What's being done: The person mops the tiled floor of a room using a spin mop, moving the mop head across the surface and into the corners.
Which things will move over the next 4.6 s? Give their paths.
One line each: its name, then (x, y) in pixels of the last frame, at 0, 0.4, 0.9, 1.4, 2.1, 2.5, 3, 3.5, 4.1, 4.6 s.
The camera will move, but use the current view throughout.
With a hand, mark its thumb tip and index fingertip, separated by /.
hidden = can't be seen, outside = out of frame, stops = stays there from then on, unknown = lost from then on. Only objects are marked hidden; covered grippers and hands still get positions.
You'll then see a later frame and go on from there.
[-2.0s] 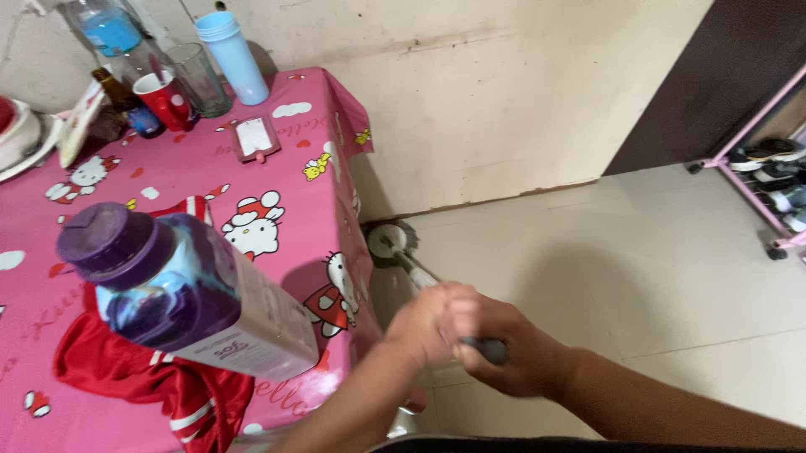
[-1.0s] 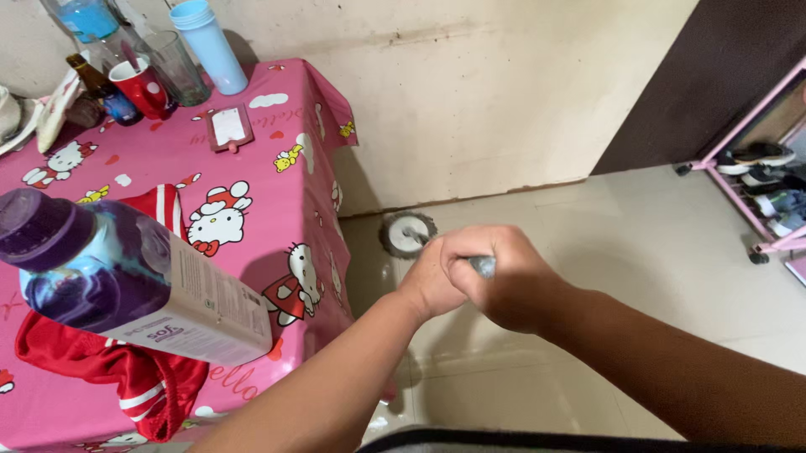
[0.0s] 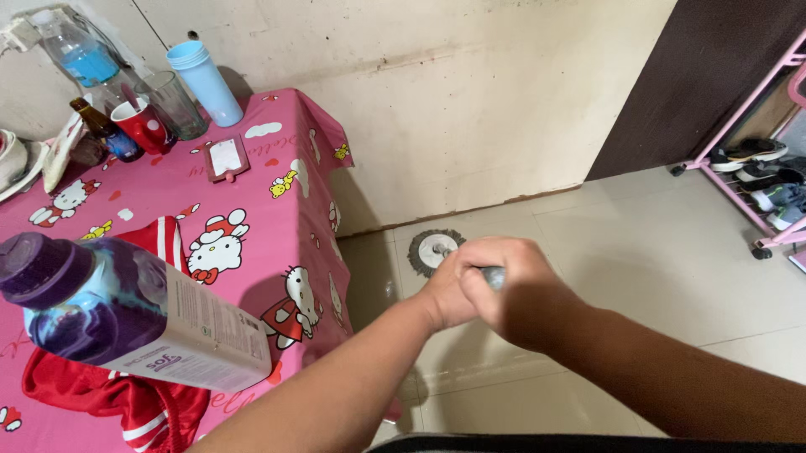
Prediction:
spin mop with round white head: (437, 250) (433, 239) (444, 250) (452, 223) (464, 219) (466, 231) (480, 219) (495, 230) (490, 208) (520, 207)
left hand: (512, 294)/(514, 274) (489, 285)/(496, 264) (542, 273)/(540, 246) (524, 285)/(536, 276) (527, 269)/(535, 252) (561, 249)/(560, 222) (541, 268)/(543, 235) (569, 270)/(573, 246) (541, 272)/(541, 262) (606, 246)/(606, 211)
right hand: (466, 273)/(466, 284) (456, 264)/(454, 267) (503, 237)/(502, 257) (501, 273)/(505, 285) (496, 247)/(497, 255) (539, 202)/(534, 220) (508, 234)/(506, 240) (534, 242)/(534, 258) (529, 246)/(527, 253) (584, 205)/(578, 220)

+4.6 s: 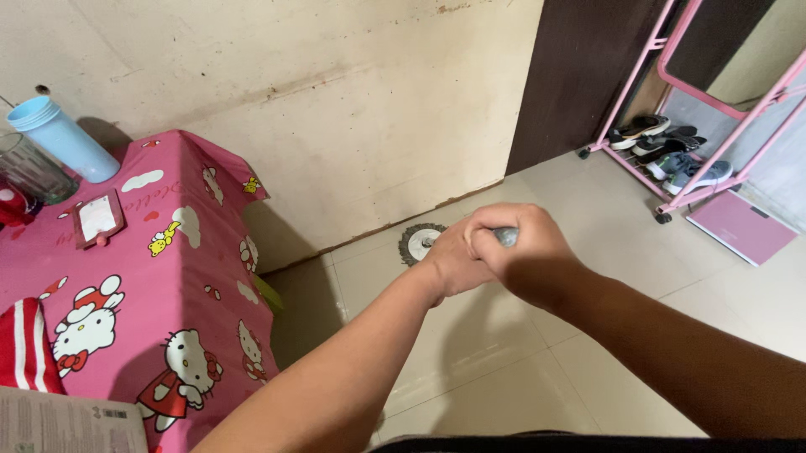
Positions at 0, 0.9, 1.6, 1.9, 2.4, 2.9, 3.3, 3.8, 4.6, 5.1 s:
spin mop with round white head: (424, 243) (412, 218) (443, 233) (443, 231) (436, 189) (473, 160) (497, 154) (505, 152) (528, 145) (536, 141)
left hand: (514, 272)/(515, 233) (508, 220)/(508, 196) (505, 195)/(506, 182) (506, 198)/(506, 185) (516, 207)/(518, 176) (541, 200)/(552, 177) (574, 179)/(576, 155) (586, 168)/(585, 149) (609, 163)/(603, 130) (595, 159)/(618, 134)
right hand: (480, 239)/(477, 254) (470, 174)/(465, 194) (471, 130)/(465, 157) (467, 143)/(460, 164) (492, 156)/(488, 171) (511, 167)/(508, 174) (566, 127)/(559, 141) (567, 119)/(566, 135) (585, 125)/(579, 137) (586, 143)/(580, 147)

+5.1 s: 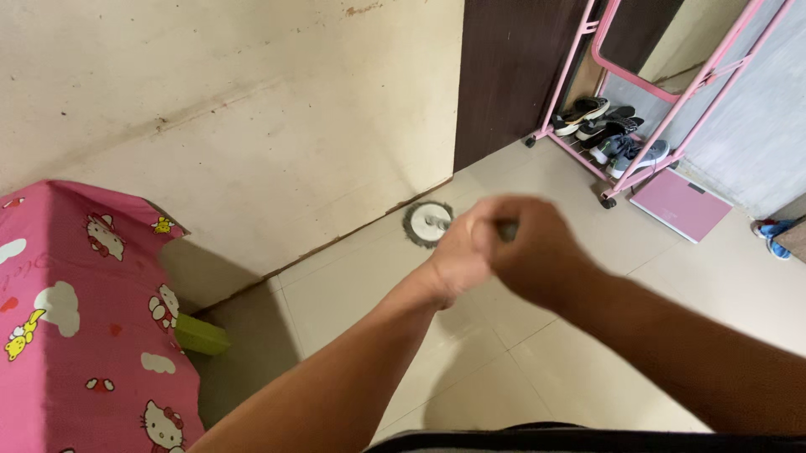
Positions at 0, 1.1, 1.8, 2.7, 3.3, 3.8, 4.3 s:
spin mop with round white head: (432, 223) (410, 200) (399, 152) (499, 128) (526, 106) (511, 87) (510, 81)
left hand: (499, 241)/(525, 207) (502, 213)/(503, 200) (462, 204)/(475, 194) (567, 164)/(577, 164) (557, 159)/(566, 152) (579, 116)/(585, 114) (551, 127)/(561, 122)
right hand: (484, 231)/(478, 234) (455, 167)/(454, 190) (415, 161)/(409, 163) (529, 123)/(521, 133) (519, 127)/(519, 133) (541, 65)/(536, 81) (520, 72)/(515, 83)

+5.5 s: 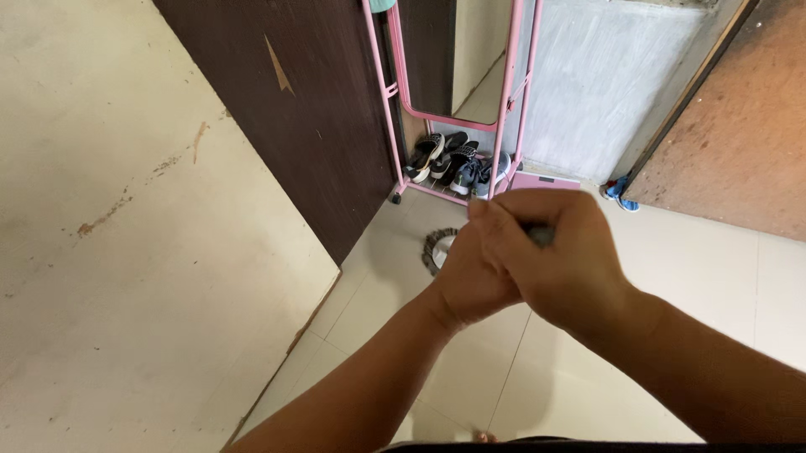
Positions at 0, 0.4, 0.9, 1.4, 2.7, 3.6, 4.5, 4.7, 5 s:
spin mop with round white head: (442, 252) (448, 228) (403, 220) (401, 252) (297, 420) (277, 354) (193, 373) (235, 327) (161, 323)
left hand: (558, 273)/(546, 244) (521, 273)/(520, 256) (505, 287)/(511, 256) (473, 337)/(477, 316) outside outside/(335, 445) outside/(290, 445) outside (229, 444)/(259, 416)
right hand: (484, 225)/(493, 265) (474, 234)/(466, 247) (470, 235)/(469, 272) (426, 301)/(435, 324) outside (233, 428)/(234, 427) (175, 436)/outside (173, 443)/outside (106, 390)/(95, 441)

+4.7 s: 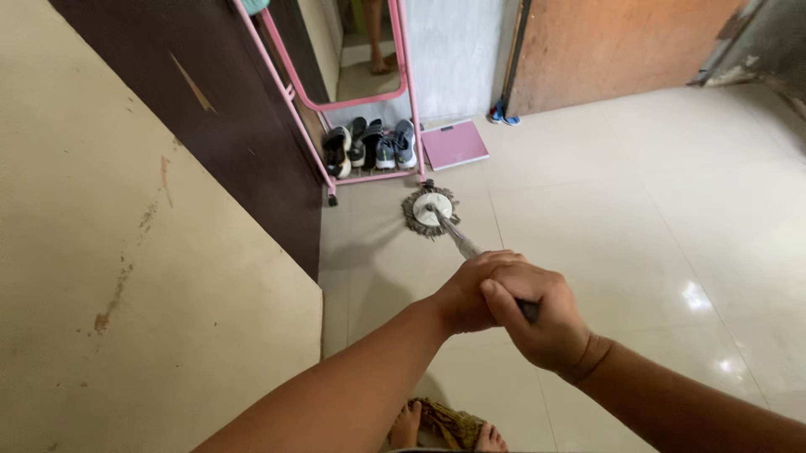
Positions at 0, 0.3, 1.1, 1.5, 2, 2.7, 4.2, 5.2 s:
spin mop with round white head: (440, 218) (391, 235) (376, 269) (408, 242) (380, 248) (377, 227) (361, 318) (391, 297)
left hand: (531, 299)/(528, 291) (499, 289)/(504, 261) (496, 331)/(487, 314) (487, 292)/(486, 287) (464, 306)/(451, 307) (443, 323)/(432, 342) outside (371, 423)/(363, 403)
right hand: (492, 279)/(508, 307) (459, 235)/(463, 284) (422, 270)/(443, 338) (422, 260)/(429, 283) (386, 251)/(401, 297) (398, 268)/(379, 309) (270, 367)/(258, 378) (290, 323)/(274, 344)

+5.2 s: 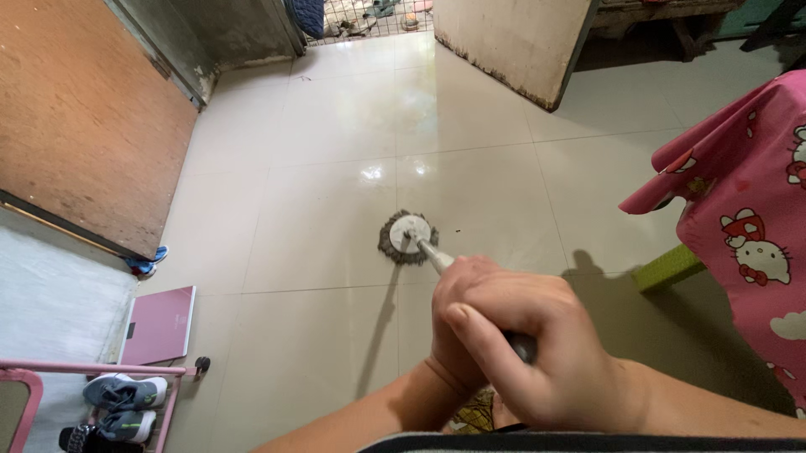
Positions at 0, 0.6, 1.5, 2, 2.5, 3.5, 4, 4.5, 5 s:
spin mop with round white head: (417, 242) (371, 228) (423, 128) (413, 123) (395, 73) (380, 86) (381, 106) (362, 115) (368, 117)
left hand: (524, 289)/(504, 307) (492, 230)/(477, 237) (522, 138)/(511, 141) (505, 172)/(496, 169) (517, 83)/(504, 65) (491, 89)/(488, 84) (453, 137)/(451, 126) (489, 65)/(472, 58) (461, 142)/(456, 149)
right hand: (460, 313)/(479, 350) (423, 208)/(441, 260) (471, 114)/(460, 147) (458, 144)/(468, 168) (435, 33)/(450, 68) (436, 31)/(437, 61) (401, 103)/(420, 125) outside/(426, 16) (408, 126)/(426, 144)

